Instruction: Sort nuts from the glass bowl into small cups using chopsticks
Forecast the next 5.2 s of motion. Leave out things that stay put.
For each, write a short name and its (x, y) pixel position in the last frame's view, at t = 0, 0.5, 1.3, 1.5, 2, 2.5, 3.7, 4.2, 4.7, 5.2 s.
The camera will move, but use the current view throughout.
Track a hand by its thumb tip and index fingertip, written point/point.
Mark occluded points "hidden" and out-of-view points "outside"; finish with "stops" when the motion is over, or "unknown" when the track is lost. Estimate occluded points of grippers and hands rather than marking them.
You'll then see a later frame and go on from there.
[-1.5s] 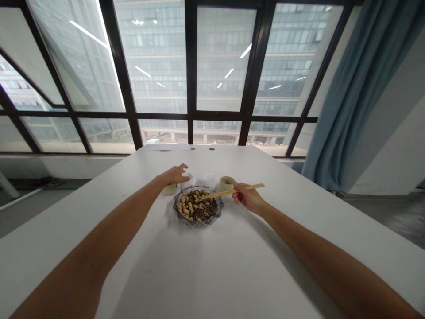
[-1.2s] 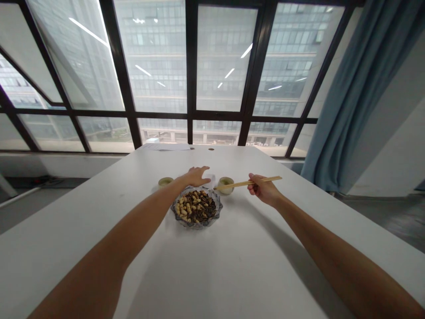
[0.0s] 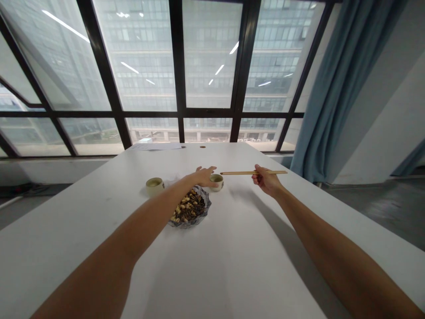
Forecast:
pair of wooden chopsticks: (254, 173) (253, 173) (249, 170) (235, 179) (221, 186) (224, 187) (226, 186) (218, 191) (223, 190) (216, 195)
left hand: (218, 186)/(217, 169) (217, 190)/(224, 170) (203, 178)/(203, 168) (177, 173)/(176, 169) (161, 185)/(153, 176) (164, 191)/(155, 179) stops
right hand: (253, 163)/(256, 171) (252, 164)/(254, 173) (248, 157)/(241, 171) (233, 163)/(232, 179) (210, 182)/(216, 189) (210, 183)/(217, 192) (212, 180)/(217, 191) (225, 175)/(223, 187) (225, 176)/(225, 189) (221, 179)/(219, 193)

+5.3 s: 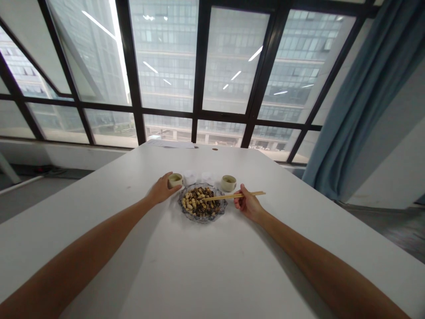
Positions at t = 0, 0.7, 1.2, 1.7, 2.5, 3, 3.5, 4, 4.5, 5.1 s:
left hand: (180, 186)/(173, 173) (180, 186)/(173, 173) (181, 187)/(174, 174) (177, 188)/(176, 172) (177, 185)/(172, 171) (177, 181)/(167, 174) (177, 182)/(168, 174) (179, 180)/(170, 167) (191, 180)/(192, 165) (189, 179)/(190, 163)

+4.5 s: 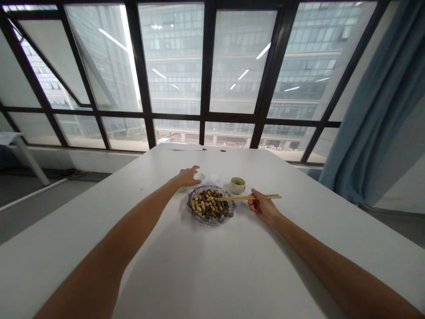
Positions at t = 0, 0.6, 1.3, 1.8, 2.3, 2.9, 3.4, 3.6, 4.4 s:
pair of wooden chopsticks: (247, 198) (247, 198) (261, 189) (272, 186) (280, 186) (271, 186) (262, 189) (263, 183) (253, 197)
small translucent white cup: (214, 180) (214, 180) (222, 174) hidden hidden hidden (212, 180) stops
left hand: (200, 183)/(200, 168) (198, 182)/(198, 166) (218, 182)/(227, 169) (229, 184)/(223, 167) (239, 193)/(245, 173) (239, 192)/(239, 174) (202, 177)/(202, 173) (188, 184)/(188, 185) (193, 196)/(184, 205)
right hand: (250, 189)/(251, 197) (249, 188)/(251, 197) (263, 180)/(264, 188) (275, 176)/(274, 185) (283, 175)/(279, 185) (269, 179)/(266, 187) (255, 183)/(259, 191) (260, 173)/(255, 185) (245, 181)/(246, 199)

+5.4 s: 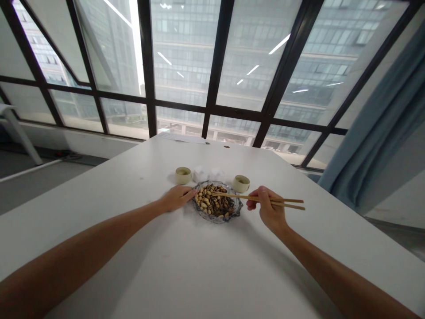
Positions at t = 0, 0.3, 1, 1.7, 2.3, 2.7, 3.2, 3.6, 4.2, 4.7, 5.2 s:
pair of wooden chopsticks: (259, 199) (260, 195) (256, 193) (256, 196) (260, 198) (254, 199) (252, 198) (250, 198) (247, 199) stops
left hand: (198, 190)/(187, 200) (198, 190)/(188, 200) (194, 188)/(184, 195) (189, 178)/(179, 165) (191, 180)/(181, 167) (190, 183)/(184, 168) (186, 184)/(188, 167) (187, 184)/(188, 168) (189, 177)/(179, 169) (198, 175)/(194, 162) (201, 176)/(205, 163)
right hand: (260, 185)/(251, 197) (261, 182)/(252, 192) (263, 181)/(254, 191) (262, 182)/(258, 194) (255, 188)/(253, 201) (253, 186)/(250, 198) (254, 186)/(255, 197) (253, 187)/(254, 199) stops

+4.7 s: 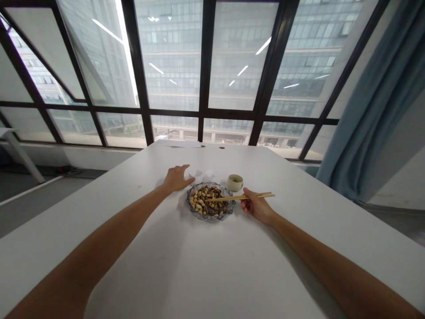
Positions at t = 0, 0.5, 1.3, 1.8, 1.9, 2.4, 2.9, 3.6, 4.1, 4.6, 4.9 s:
pair of wooden chopsticks: (240, 198) (239, 198) (240, 198) (230, 177) (222, 177) (239, 177) (247, 178) (225, 167) (233, 164) (225, 171) (226, 168)
left hand: (193, 179)/(189, 167) (197, 180)/(199, 167) (194, 182)/(199, 170) (192, 184)/(198, 172) (193, 184)/(197, 171) (195, 182)/(196, 170) (187, 178)/(187, 170) (183, 183)/(173, 176) stops
right hand: (241, 188)/(243, 200) (241, 187)/(244, 200) (243, 185)/(244, 196) (224, 171)/(224, 180) (215, 172)/(217, 180) (233, 165)/(232, 177) (235, 168)/(239, 182) (214, 153)/(224, 165) (221, 155)/(230, 167) (211, 164)/(223, 173) (213, 159)/(224, 170)

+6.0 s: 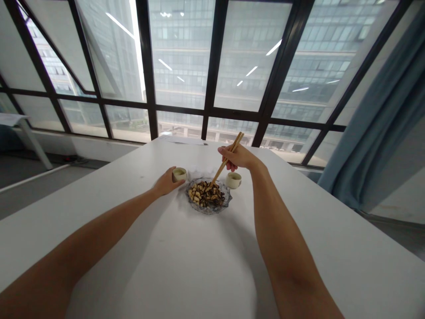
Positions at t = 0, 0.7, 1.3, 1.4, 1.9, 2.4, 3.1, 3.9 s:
pair of wooden chopsticks: (226, 159) (225, 163) (229, 152) (228, 154) (234, 155) (234, 156) (231, 158) (219, 152)
small green ceramic cup: (179, 175) (179, 175) (180, 175) (180, 175) (180, 176) (175, 172) (170, 169) (170, 169)
small translucent white cup: (195, 173) (195, 173) (195, 173) (195, 173) (195, 173) (195, 173) (195, 173) (198, 165)
left hand: (184, 181)/(177, 167) (184, 181)/(177, 167) (182, 184)/(180, 168) (181, 184)/(180, 168) (181, 184)/(180, 169) (181, 179)/(172, 167) (195, 175)/(192, 160) (197, 172)/(200, 156)
right hand: (216, 148)/(224, 162) (213, 151)/(223, 164) (219, 140)/(224, 155) (219, 139)/(224, 155) (222, 143)/(229, 157) (221, 145)/(229, 159) (221, 146)/(229, 159) (211, 144)/(215, 155)

